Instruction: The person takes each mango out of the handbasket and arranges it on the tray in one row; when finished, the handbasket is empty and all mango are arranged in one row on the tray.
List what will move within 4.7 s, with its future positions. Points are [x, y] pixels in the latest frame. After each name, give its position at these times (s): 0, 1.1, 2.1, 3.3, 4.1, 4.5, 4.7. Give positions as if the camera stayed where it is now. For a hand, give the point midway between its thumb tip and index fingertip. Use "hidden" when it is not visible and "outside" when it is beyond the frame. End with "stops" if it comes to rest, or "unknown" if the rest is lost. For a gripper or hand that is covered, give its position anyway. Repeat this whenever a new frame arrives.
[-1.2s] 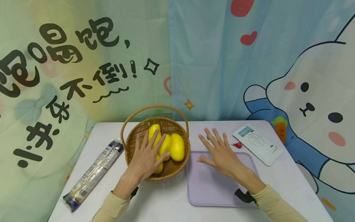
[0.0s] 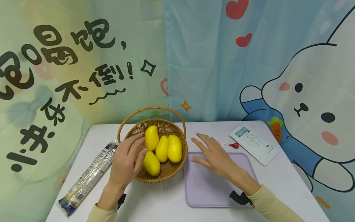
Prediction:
left hand: [151, 143] [140, 143] stops
right hand: [196, 147] [182, 148] [168, 142] [172, 153] [170, 151] [172, 151] [177, 151]

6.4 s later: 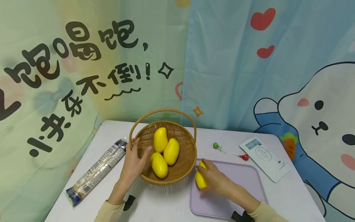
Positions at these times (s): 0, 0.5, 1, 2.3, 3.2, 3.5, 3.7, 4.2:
right hand: [202, 178] [200, 181] [200, 176] [174, 144] [171, 153] [170, 155] [171, 155] [172, 153]

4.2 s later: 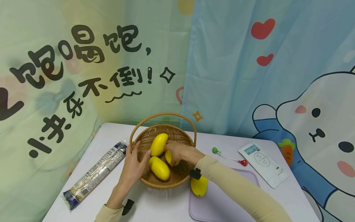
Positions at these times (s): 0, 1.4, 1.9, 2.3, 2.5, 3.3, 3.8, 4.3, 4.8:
yellow mango: [169, 157] [214, 153] [221, 174] [218, 183] [218, 184] [218, 184] [219, 187] stops
right hand: [172, 157] [212, 157] [219, 175] [218, 183] [218, 185] [218, 183] [219, 169] [196, 155] [179, 147]

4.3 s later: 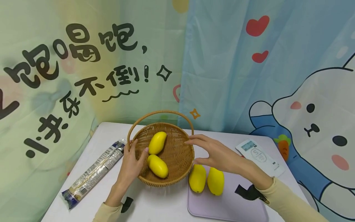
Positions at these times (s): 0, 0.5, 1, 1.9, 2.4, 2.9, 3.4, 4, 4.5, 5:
yellow mango: [158, 166] [158, 166] [158, 166] [157, 166] [155, 167] [158, 165] [168, 157] [197, 145] [231, 153] [236, 173]
right hand: [193, 152] [176, 145] [163, 148] [159, 163] [156, 165] [160, 163] [171, 154] [203, 144] [234, 149] [238, 168]

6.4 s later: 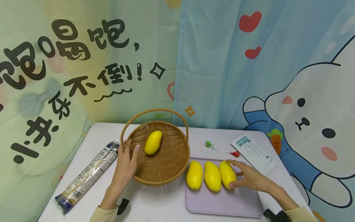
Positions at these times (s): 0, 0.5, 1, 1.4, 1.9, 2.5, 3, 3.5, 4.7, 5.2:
yellow mango: [153, 142] [153, 142] [153, 142] [153, 142] [153, 142] [152, 144] [154, 143] [154, 143] [154, 145] [162, 144]
right hand: [229, 170] [224, 152] [197, 140] [173, 135] [163, 137] [157, 141] [151, 145] [153, 148] [156, 148] [163, 148]

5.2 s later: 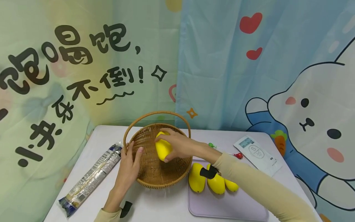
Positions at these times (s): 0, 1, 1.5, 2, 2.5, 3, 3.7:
yellow mango: [164, 146] [208, 150] [236, 152] [247, 164] [247, 176] [246, 178] [246, 179]
right hand: [164, 150] [210, 154] [237, 154] [247, 163] [246, 175] [245, 178] [245, 174]

